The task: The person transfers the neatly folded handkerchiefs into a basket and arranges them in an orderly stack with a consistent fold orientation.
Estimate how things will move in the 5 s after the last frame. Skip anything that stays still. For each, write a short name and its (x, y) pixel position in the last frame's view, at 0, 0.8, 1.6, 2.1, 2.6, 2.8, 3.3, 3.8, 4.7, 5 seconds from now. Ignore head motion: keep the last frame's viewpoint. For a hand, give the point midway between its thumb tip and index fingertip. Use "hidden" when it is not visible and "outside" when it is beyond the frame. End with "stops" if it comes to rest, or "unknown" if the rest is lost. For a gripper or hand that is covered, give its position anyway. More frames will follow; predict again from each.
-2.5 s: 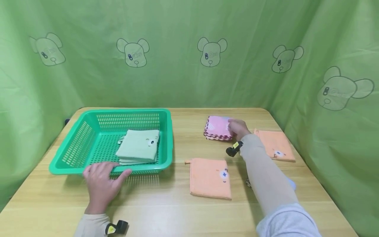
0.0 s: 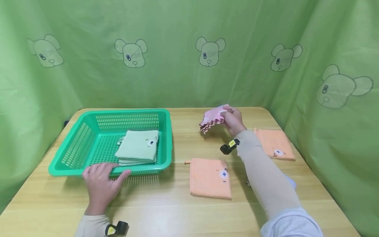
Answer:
pink handkerchief with checkered trim: (214, 118) (211, 115) (206, 112) (202, 110) (197, 108) (196, 108) (193, 108) (190, 106) (183, 108) (180, 108)
right hand: (230, 111) (227, 108) (222, 104) (218, 103) (214, 101) (212, 100) (209, 99) (207, 98) (199, 100) (196, 99)

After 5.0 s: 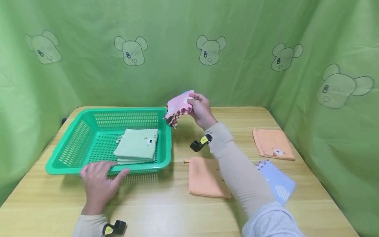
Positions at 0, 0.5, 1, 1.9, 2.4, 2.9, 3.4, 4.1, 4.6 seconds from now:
pink handkerchief with checkered trim: (179, 107) (176, 106) (172, 105) (165, 108) (162, 110) (158, 111) (154, 113) (150, 115) (147, 118)
right hand: (197, 98) (192, 98) (189, 97) (182, 100) (178, 101) (175, 103) (172, 104) (167, 107) (163, 109)

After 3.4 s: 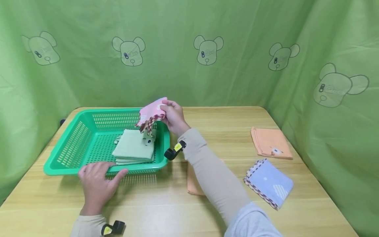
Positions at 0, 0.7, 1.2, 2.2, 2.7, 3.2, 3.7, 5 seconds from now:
pink handkerchief with checkered trim: (152, 113) (148, 115) (145, 118) (132, 122) (123, 131) (131, 137) (133, 140) (137, 140)
right hand: (170, 104) (165, 107) (161, 109) (149, 115) (142, 126) (149, 132) (150, 128) (149, 122)

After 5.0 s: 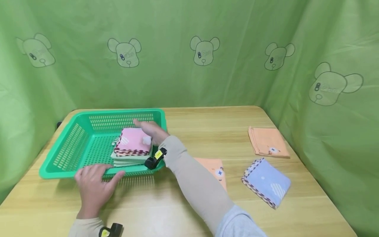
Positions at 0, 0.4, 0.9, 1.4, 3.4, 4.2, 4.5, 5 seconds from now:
orange handkerchief with bear face: (268, 142) (268, 142) (268, 142) (268, 142) (268, 142) (262, 141) (260, 142) (258, 142)
right hand: (146, 123) (148, 122) (156, 114) (171, 110) (275, 124) (285, 136) (277, 140) (279, 143)

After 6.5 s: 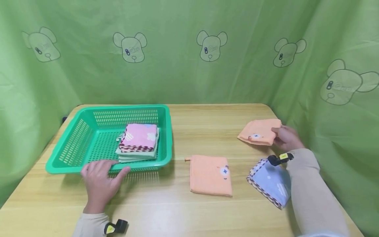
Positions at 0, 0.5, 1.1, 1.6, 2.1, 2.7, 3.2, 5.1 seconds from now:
orange handkerchief with bear face: (260, 132) (259, 128) (256, 126) (253, 125) (249, 123) (242, 120) (237, 118) (219, 107)
right hand: (279, 127) (277, 123) (272, 119) (269, 118) (266, 116) (261, 114) (255, 111) (237, 98)

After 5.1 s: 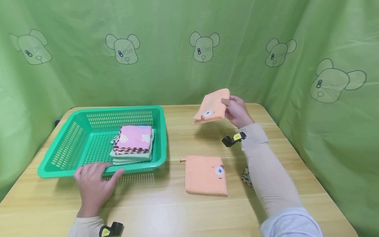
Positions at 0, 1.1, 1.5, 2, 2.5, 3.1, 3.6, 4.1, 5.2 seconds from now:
orange handkerchief with bear face: (213, 107) (203, 104) (198, 103) (192, 104) (186, 103) (178, 104) (169, 105) (166, 105) (152, 115)
right hand: (230, 98) (222, 95) (217, 95) (211, 95) (205, 95) (196, 95) (189, 96) (186, 96) (173, 100)

